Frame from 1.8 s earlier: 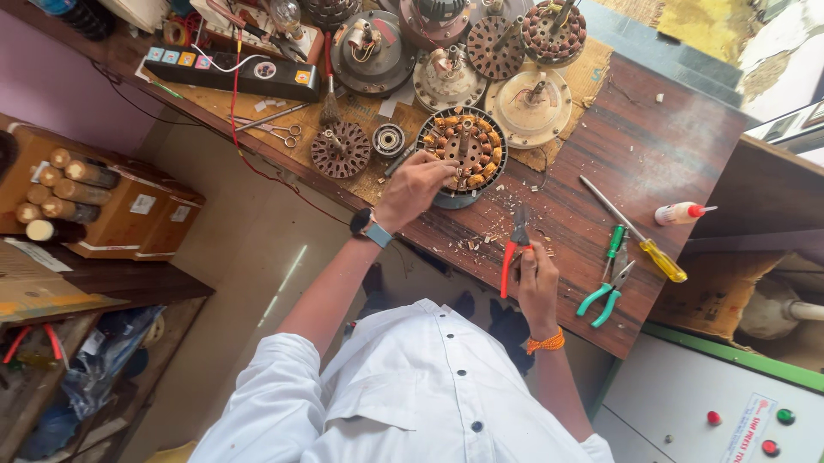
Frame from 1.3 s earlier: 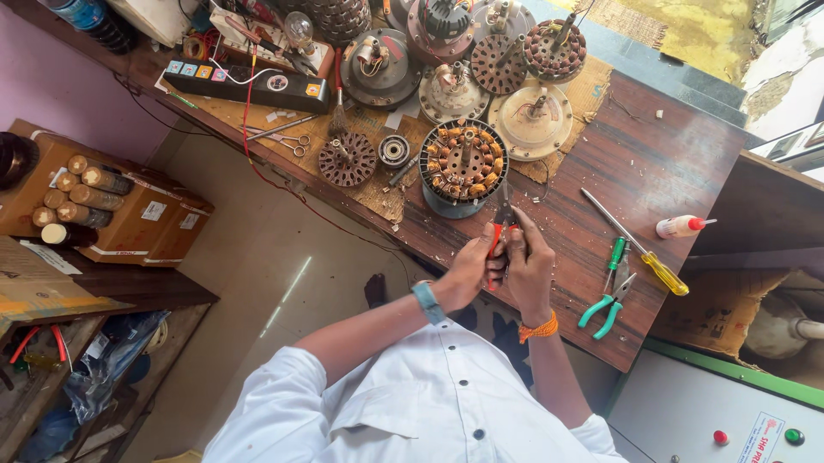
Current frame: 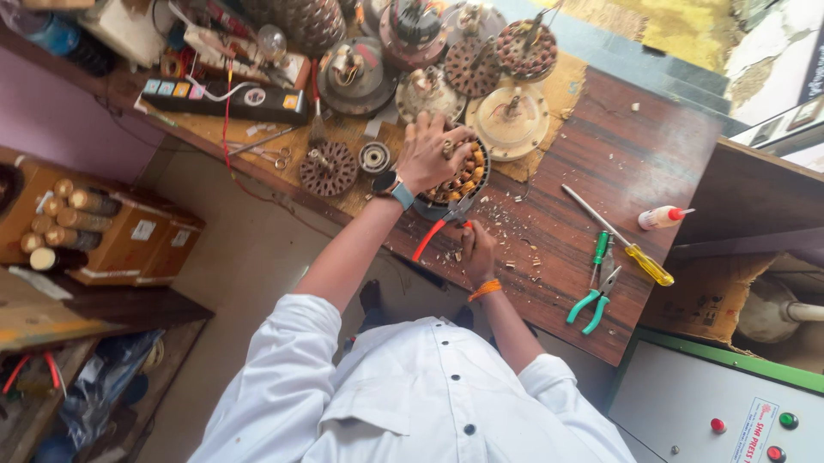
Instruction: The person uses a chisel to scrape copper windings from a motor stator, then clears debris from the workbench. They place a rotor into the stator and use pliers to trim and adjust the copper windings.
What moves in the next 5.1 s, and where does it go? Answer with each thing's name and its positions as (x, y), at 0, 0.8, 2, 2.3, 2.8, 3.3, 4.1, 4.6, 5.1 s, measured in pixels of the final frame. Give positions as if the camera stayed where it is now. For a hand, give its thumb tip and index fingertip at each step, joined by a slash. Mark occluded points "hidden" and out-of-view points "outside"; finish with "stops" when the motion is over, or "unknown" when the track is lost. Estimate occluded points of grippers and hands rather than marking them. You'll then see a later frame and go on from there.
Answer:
red-handled cutting pliers: (449, 223) (447, 226) (457, 227) (476, 247) (490, 234) (463, 227) (448, 222) (445, 219) (454, 235)
left hand: (467, 147)/(468, 134) (415, 252)/(411, 245) (427, 214)/(430, 189) (439, 201)/(441, 183) (481, 232)/(496, 254) (418, 203)/(413, 179) (477, 160)/(479, 143) (463, 165)/(452, 134) (425, 274)/(422, 272)
right hand: (462, 211)/(456, 215) (468, 241)/(465, 227) (459, 242)/(465, 236) (474, 258)/(478, 245) (498, 238)/(502, 217) (491, 244)/(485, 229) (460, 224)/(461, 220) (470, 232)/(463, 230) (464, 244)/(437, 241)

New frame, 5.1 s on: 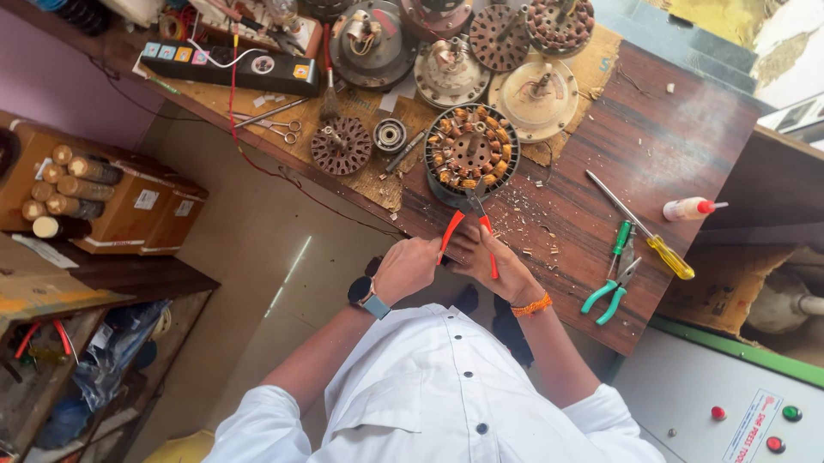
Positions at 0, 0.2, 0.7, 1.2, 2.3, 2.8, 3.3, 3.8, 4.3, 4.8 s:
red-handled cutting pliers: (470, 219) (466, 215) (482, 212) (519, 241) (491, 214) (474, 203) (470, 205) (471, 211) stops
left hand: (438, 258)/(434, 255) (434, 248)/(415, 255) (448, 206)/(447, 185) (470, 174)/(474, 165) (472, 202)/(463, 219) (494, 123)/(479, 114) (492, 132)/(476, 122) (484, 137)/(480, 119) (496, 152)/(494, 120) (498, 146)/(494, 121)
right hand: (481, 230)/(452, 225) (479, 223)/(443, 222) (468, 225)/(471, 218) (511, 246)/(513, 246) (515, 226)/(511, 212) (501, 219)/(492, 206) (496, 218)/(489, 206) (496, 224)/(489, 213) (501, 228)/(485, 219) (496, 230)/(481, 220)

